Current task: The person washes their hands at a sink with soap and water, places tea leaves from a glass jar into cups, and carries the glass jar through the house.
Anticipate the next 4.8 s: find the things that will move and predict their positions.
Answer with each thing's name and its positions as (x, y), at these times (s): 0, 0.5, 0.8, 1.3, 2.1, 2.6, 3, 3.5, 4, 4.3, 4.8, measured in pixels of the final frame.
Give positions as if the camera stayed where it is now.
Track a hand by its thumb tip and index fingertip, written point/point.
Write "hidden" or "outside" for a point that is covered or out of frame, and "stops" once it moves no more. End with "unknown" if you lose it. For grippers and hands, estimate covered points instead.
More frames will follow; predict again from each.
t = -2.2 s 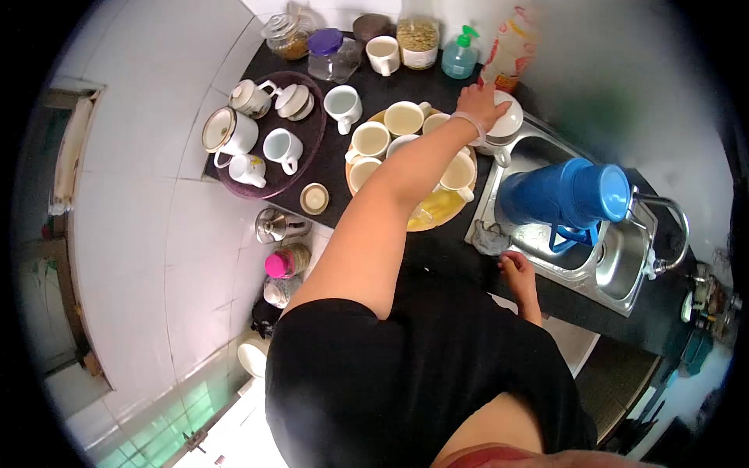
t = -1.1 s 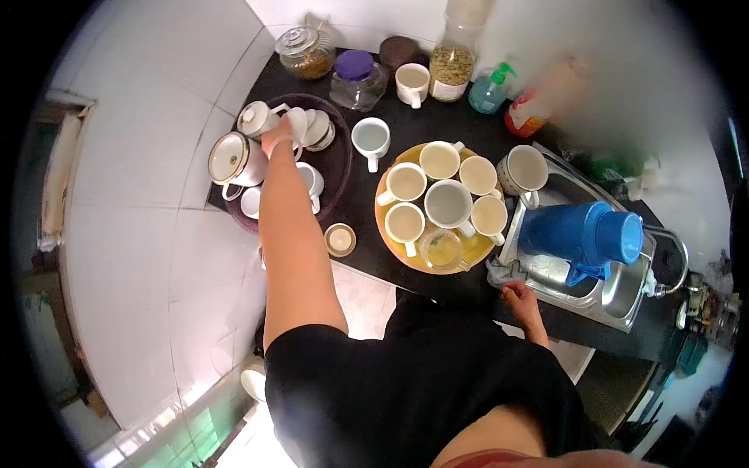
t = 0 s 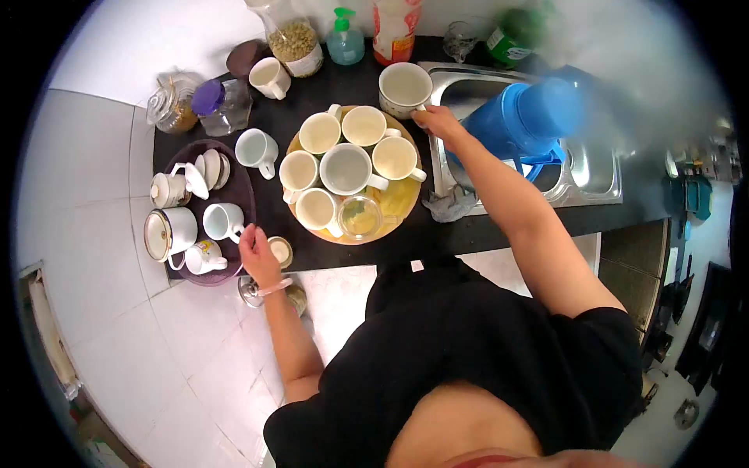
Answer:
large white enamel mug: (405, 90) (413, 90) (430, 98) (440, 128) (417, 94) (404, 90) (407, 92) stops
striped cartoon mug: (345, 168) (345, 168) (345, 168) (345, 168) (345, 168) (353, 171) (347, 159) (440, 147) (482, 169) (468, 171) (451, 171)
cream mug: (394, 158) (394, 158) (394, 158) (394, 158) (394, 158) (394, 158) (394, 158) (394, 158) (403, 167) (375, 168) (361, 164)
left hand: (259, 231)/(251, 226) (321, 252)/(316, 244) (320, 229)/(317, 220) (350, 176)/(349, 167) (330, 163)/(313, 155) (337, 156)/(326, 154) (332, 138)/(317, 138) (421, 127)/(406, 120) (396, 180)/(408, 157) (373, 179)/(378, 154) (370, 172)/(367, 154)
right hand: (412, 115)/(416, 123) (419, 110)/(416, 114) (445, 134)/(435, 131) (462, 171)/(455, 161) (433, 115)/(423, 115) (418, 107)/(414, 110) (416, 119)/(422, 116) (460, 181)/(455, 175) (498, 201)/(491, 197) (487, 201)/(480, 198) (477, 200)/(465, 182)

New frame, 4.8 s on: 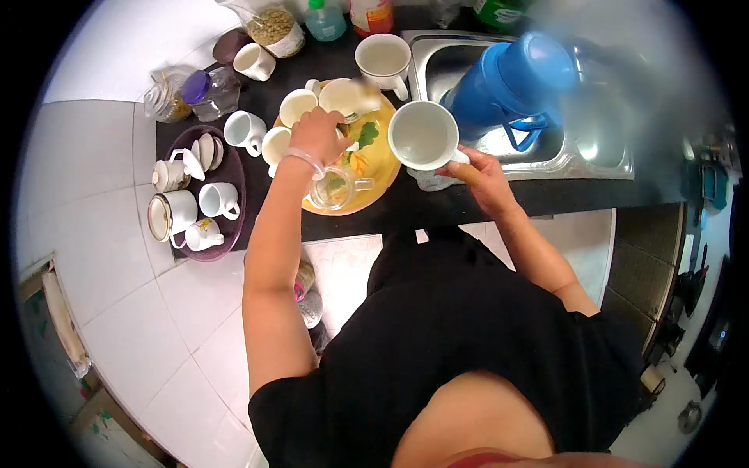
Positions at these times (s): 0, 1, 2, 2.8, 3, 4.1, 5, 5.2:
large white enamel mug: (383, 61) (392, 51) (403, 134) (364, 139) (366, 132) (371, 138) stops
striped cartoon mug: (423, 136) (514, 164) (501, 148) (467, 128) (449, 108) (389, 66) stops
cream mug: (341, 136) (319, 144) stops
left hand: (344, 142)/(341, 125) (408, 73)/(414, 86) (405, 171)/(410, 172) (385, 165)/(395, 164) (382, 161)/(389, 159) (310, 222)/(306, 215) (245, 147)/(190, 175) (215, 120)/(168, 141)
right hand: (449, 164)/(439, 147) (543, 188)/(542, 210) (546, 178)/(518, 175) (504, 158)/(484, 149) (473, 136)/(462, 134) (431, 102)/(428, 101) (471, 170)/(469, 170) (464, 167)/(462, 168)

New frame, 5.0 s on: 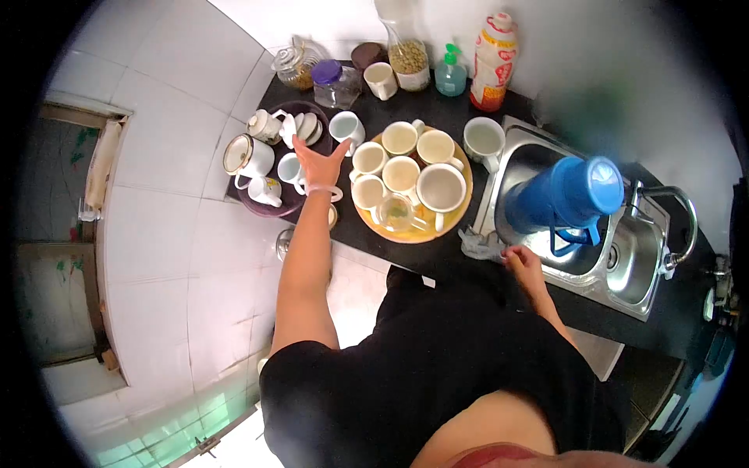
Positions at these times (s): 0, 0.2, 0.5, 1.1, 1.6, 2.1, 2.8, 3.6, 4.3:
clear square glass jar: (337, 88) (337, 88) (337, 88) (339, 81) (320, 72) (331, 181) (321, 285) (260, 421) outside
purple jar lid: (326, 71) (326, 71) (326, 71) (325, 70) (301, 56) (346, 181) (463, 232) (401, 310) hidden
dark tea leaves: hidden hidden hidden hidden hidden hidden hidden (251, 430) outside
left hand: (348, 143)/(292, 136) (333, 109)/(286, 100) (317, 88)/(284, 76) (347, 90)/(313, 72) (323, 80)/(296, 58) (331, 199)/(337, 147) (343, 307)/(289, 276) (271, 433)/(240, 440) outside
right hand: (509, 252)/(507, 253) (505, 248)/(503, 248) (483, 230)/(481, 232) (450, 232)/(451, 234) (445, 226)/(449, 229) (330, 209)/(324, 163) (460, 246)/(470, 213) (377, 326)/(366, 314) (284, 367)/(285, 362)

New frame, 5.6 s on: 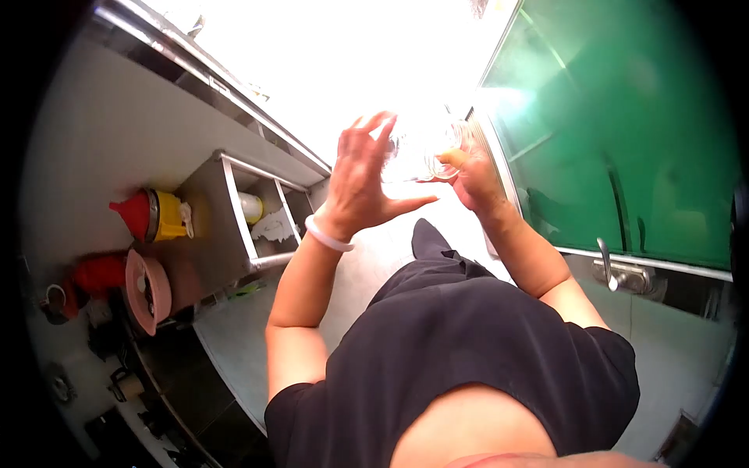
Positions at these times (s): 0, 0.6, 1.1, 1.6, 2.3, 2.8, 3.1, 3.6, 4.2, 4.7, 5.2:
clear square glass jar: (424, 146) (398, 20) (447, 14) (560, 143) (569, 434) (562, 464) outside outside outside outside outside
dark tea leaves: hidden (382, 18) (431, 13) (519, 157) hidden hidden hidden outside outside outside outside
left hand: (432, 194)/(407, 116) (361, 8)/(384, 8) outside/(455, 9) (537, 82)/(568, 122) (587, 424)/(585, 425) (574, 459)/(576, 452) (579, 459)/(573, 459) outside outside outside outside
right hand: (442, 156)/(439, 118) (432, 31)/outside (467, 38)/(502, 15) (551, 195)/(609, 186) (532, 447)/(558, 441) (529, 467)/(549, 454) outside/(560, 459) outside outside outside outside

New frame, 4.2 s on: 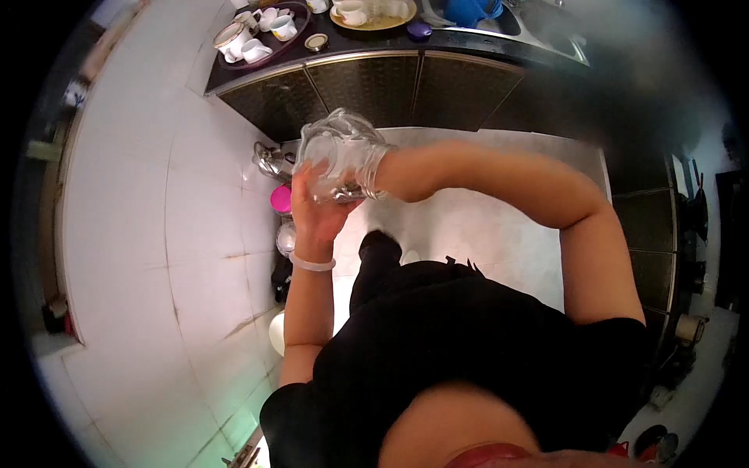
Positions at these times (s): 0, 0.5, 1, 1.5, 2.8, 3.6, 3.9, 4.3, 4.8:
clear square glass jar: (341, 157) (348, 36) outside outside outside outside outside outside outside
dark tea leaves: (348, 190) (348, 59) outside outside outside outside outside outside outside
left hand: (304, 165)/(333, 157) (321, 35)/(341, 38) outside outside outside outside outside outside outside
right hand: (398, 187)/(387, 189) (386, 54)/(375, 58) outside outside outside outside outside outside outside

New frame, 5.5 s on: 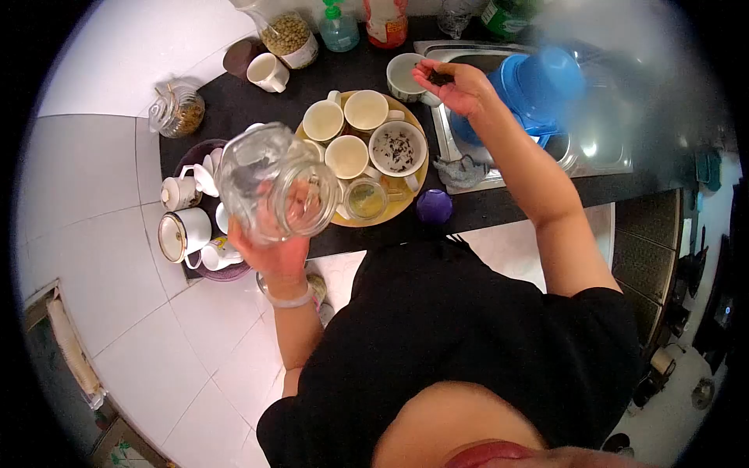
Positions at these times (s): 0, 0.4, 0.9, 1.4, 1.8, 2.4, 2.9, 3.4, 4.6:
clear square glass jar: (276, 184) (249, 208) (242, 202) (241, 212) (235, 224) (235, 226) (232, 225) (232, 234) (225, 227)
dark tea leaves: (439, 77) (422, 69) (414, 73) (375, 97) (364, 141) (376, 100) (357, 130) (338, 165) (344, 162)
left hand: (225, 216)/(265, 174) (210, 249)/(240, 199) (208, 239)/(246, 193) (209, 252)/(246, 204) (206, 264)/(233, 221) (209, 267)/(230, 223) (204, 263)/(238, 219) (207, 275)/(233, 230) (202, 258)/(230, 217)
right hand: (434, 65)/(421, 63) (419, 66)/(411, 65) (418, 69)/(410, 70) (374, 93)/(360, 95) (363, 137)/(350, 142) (379, 99)/(365, 101) (351, 124)/(339, 129) (338, 150)/(337, 150) (347, 160)/(351, 159)

